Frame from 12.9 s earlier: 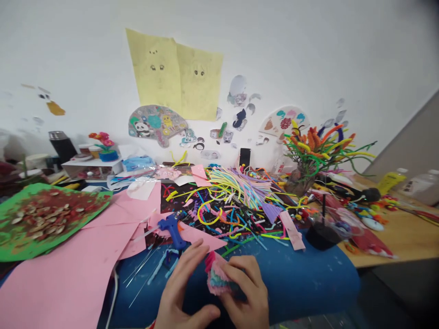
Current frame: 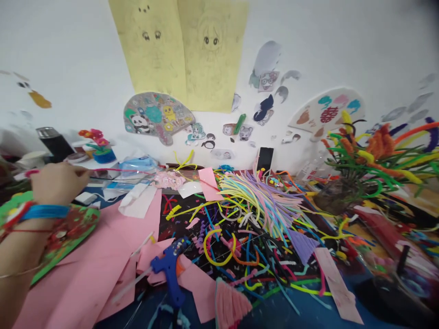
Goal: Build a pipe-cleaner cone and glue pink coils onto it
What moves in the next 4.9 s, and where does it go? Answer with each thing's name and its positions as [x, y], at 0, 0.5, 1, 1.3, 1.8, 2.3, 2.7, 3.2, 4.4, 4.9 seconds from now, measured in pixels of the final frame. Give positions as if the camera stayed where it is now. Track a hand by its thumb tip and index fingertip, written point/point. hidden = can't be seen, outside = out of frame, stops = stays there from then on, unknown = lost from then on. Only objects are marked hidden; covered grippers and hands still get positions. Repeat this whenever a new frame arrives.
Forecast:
pink pipe-cleaner cone: [230, 304] [230, 304] [230, 304] [230, 304] [230, 304] [230, 304] [230, 304] [238, 317] [229, 300] [228, 303]
hot pink pipe cleaner: [110, 169] [76, 101] [191, 180] [266, 277] [333, 315] [357, 324] outside outside outside outside
left hand: [94, 170]/[83, 170] [59, 161]/[61, 193] [151, 186]/[151, 194] [205, 258]/[196, 262] [177, 208]/[183, 197] outside outside outside/[246, 314] [215, 308]/[234, 283] [212, 304]/[237, 287]

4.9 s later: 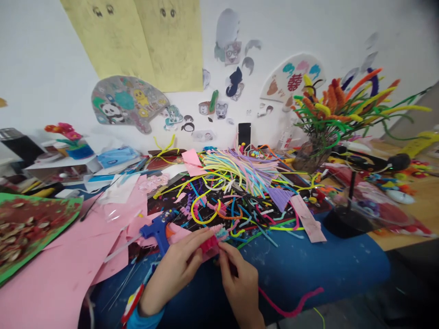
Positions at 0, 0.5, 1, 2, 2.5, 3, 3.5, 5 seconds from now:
pink pipe-cleaner cone: [212, 244] [211, 243] [213, 253] stops
hot pink pipe cleaner: [278, 310] [277, 309] [278, 325] [211, 291] outside outside outside outside
left hand: [198, 248]/[217, 230] [210, 250]/[219, 229] [207, 256]/[216, 250] [201, 307]/[211, 305] outside outside outside outside
right hand: [224, 253]/[217, 246] [222, 250]/[217, 245] [228, 255]/[224, 262] [211, 305]/[205, 320] outside outside outside outside

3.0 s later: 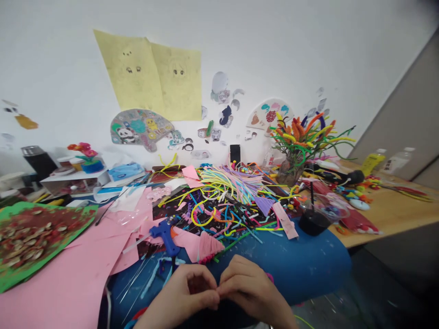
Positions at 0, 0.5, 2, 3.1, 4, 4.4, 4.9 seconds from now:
hot pink pipe cleaner: [270, 278] [214, 291] [200, 292] [205, 301] [199, 267] [200, 274] [194, 283]
left hand: [225, 295]/[219, 298] [215, 281]/[212, 298] [200, 283]/[202, 295] [198, 299]/[210, 304] [192, 265]/[196, 273] [190, 265]/[196, 270] [184, 278]/[190, 286]
right hand: [222, 294]/[216, 298] [228, 281]/[219, 287] [214, 278]/[209, 286] [214, 287]/[208, 292] [209, 272]/[202, 273] [198, 276]/[196, 279] [198, 284]/[195, 294]

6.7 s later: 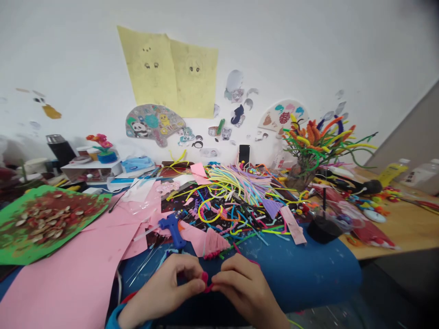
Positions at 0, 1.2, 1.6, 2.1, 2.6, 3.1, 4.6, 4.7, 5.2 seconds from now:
hot pink pipe cleaner: [206, 281] [211, 276] [210, 267] [209, 271] [215, 290] [210, 278] [216, 273] [215, 268] [210, 259]
left hand: [207, 283]/[202, 292] [210, 266]/[209, 281] [209, 259]/[207, 276] [214, 259]/[207, 278] [213, 290]/[209, 300] [215, 282]/[213, 297] [219, 277]/[218, 280] [218, 271]/[218, 276] [213, 258]/[211, 258]
right hand: [213, 284]/[211, 282] [213, 276]/[210, 289] [212, 277]/[210, 277] [215, 278]/[211, 280] [210, 297]/[212, 285] [218, 281]/[213, 279] [221, 271]/[220, 273] [223, 268]/[220, 271] [220, 279]/[211, 261]

